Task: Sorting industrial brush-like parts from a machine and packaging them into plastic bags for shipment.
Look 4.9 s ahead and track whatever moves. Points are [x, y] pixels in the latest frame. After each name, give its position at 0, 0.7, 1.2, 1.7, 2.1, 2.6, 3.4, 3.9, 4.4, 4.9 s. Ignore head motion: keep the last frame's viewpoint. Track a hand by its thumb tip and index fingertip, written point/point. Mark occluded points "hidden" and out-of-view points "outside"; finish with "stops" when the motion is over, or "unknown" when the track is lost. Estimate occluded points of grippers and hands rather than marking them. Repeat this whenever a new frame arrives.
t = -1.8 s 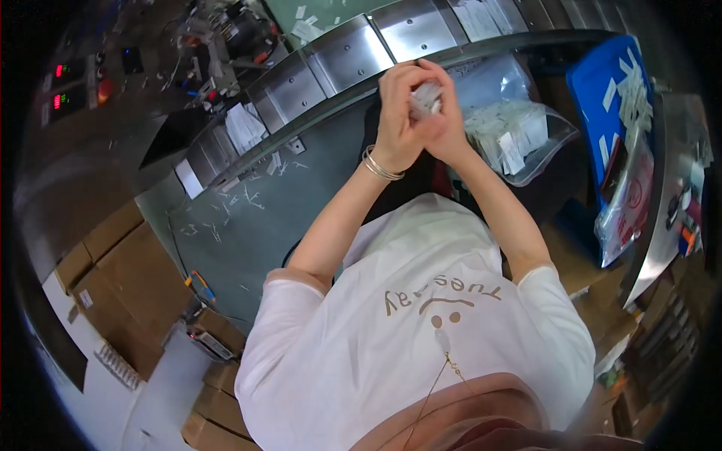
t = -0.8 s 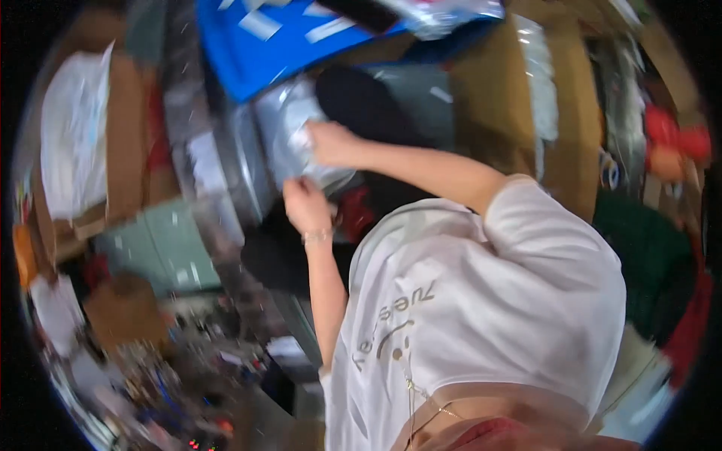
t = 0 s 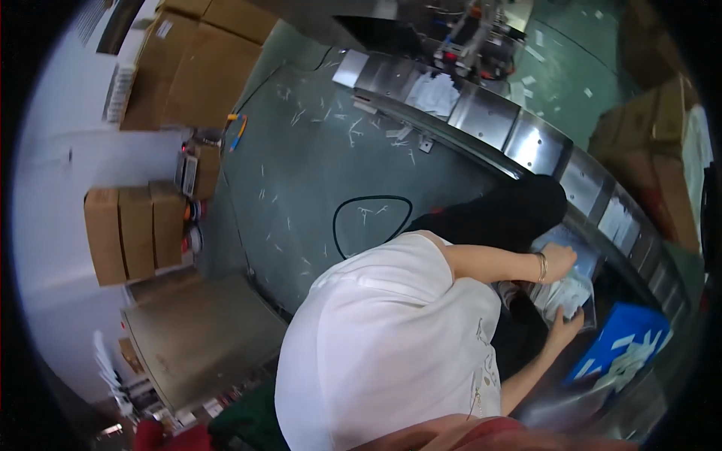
small bundle of white packets: [618, 223] [613, 218] [601, 212] [613, 205] [567, 212] [540, 208] [554, 290] [558, 290] hidden hidden
left hand: [566, 265]/[565, 261] [564, 261]/[563, 254] [560, 204]/[562, 189] [563, 204]/[563, 190] [571, 176]/[573, 180] [556, 206]/[565, 188] [534, 222]/[542, 197] [442, 109]/[428, 95] [560, 281]/[561, 263] [557, 268]/[551, 260]
right hand: [563, 308]/[582, 307] [608, 217]/[632, 226] [598, 200]/[603, 210] [599, 201]/[606, 198] [550, 206]/[574, 196] [516, 205]/[555, 194] [553, 293]/[571, 294] [546, 296]/[573, 298] [575, 314]/[581, 330] [575, 327]/[570, 332]

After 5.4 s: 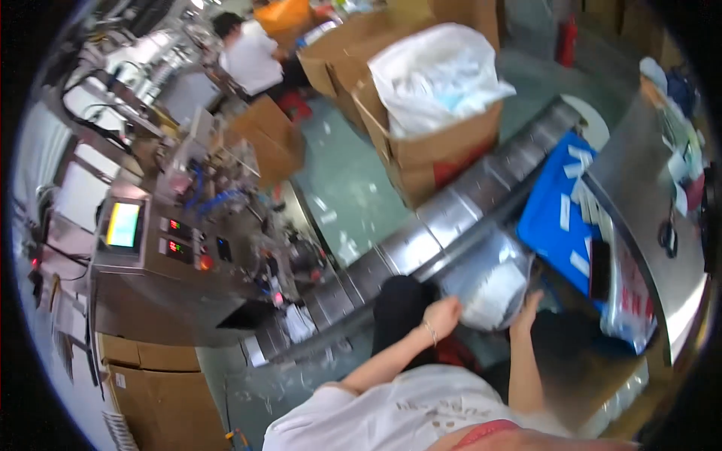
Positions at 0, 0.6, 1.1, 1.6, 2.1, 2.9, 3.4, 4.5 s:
large bundle of white packets: [299, 322] [299, 322] [299, 322] [299, 322] [299, 322] [327, 294] [309, 305] [580, 210]
clear zip bag of white packets: [494, 293] [492, 298] [504, 315] [507, 301] [506, 291] [497, 294] stops
left hand: [457, 307]/[453, 308] [465, 251]/[472, 259] [487, 270]/[496, 276] [495, 253]/[500, 251] [419, 270]/[412, 261] [340, 300]/[319, 299] [312, 304]/[297, 302] [568, 202]/[565, 195]
right hand: [535, 291]/[524, 285] [527, 317]/[513, 314] [516, 323]/[509, 315] [539, 278]/[519, 274] [553, 271]/[530, 278] [554, 274]/[541, 270] [408, 290]/[406, 277] [554, 237]/[580, 209]

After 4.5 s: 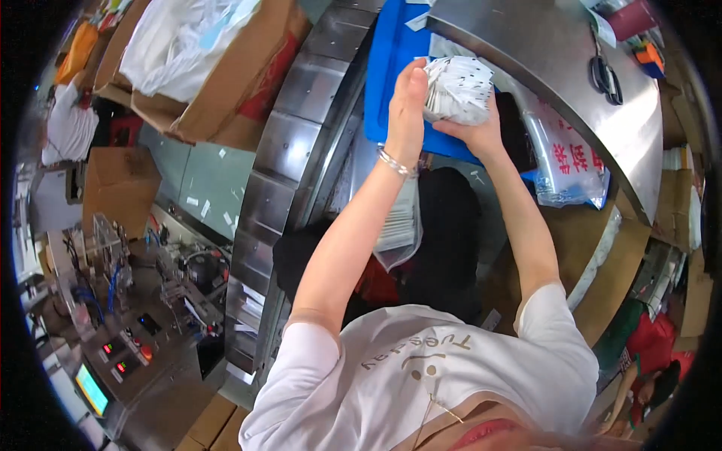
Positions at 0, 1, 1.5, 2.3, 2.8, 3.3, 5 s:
large bundle of white packets: [457, 89] [476, 90] [474, 90] [472, 91] [477, 91] [463, 101] [390, 215]
left hand: [434, 79]/[430, 65] [460, 68]/[448, 69] [459, 67]/[449, 69] [457, 103]/[441, 72] [441, 66]/[446, 67] [408, 75]/[448, 79] [423, 267]/[421, 258]
right hand: [435, 126]/[461, 75] [442, 139]/[478, 70] [434, 141]/[475, 71] [439, 135]/[483, 70] [438, 132]/[483, 71] [436, 137]/[470, 73] [396, 222]/[396, 169]

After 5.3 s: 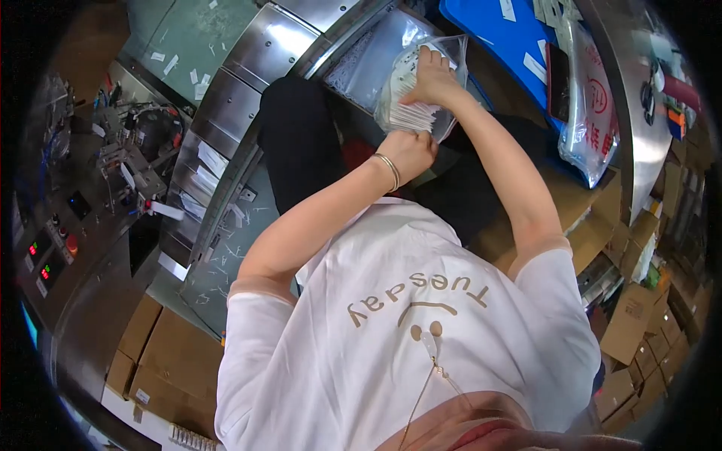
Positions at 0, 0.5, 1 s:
left hand: [424, 155]/[425, 143] [424, 152]/[425, 145] [211, 157]/[205, 167]
right hand: [403, 103]/[427, 48] [404, 118]/[424, 50] [415, 116]/[430, 48]

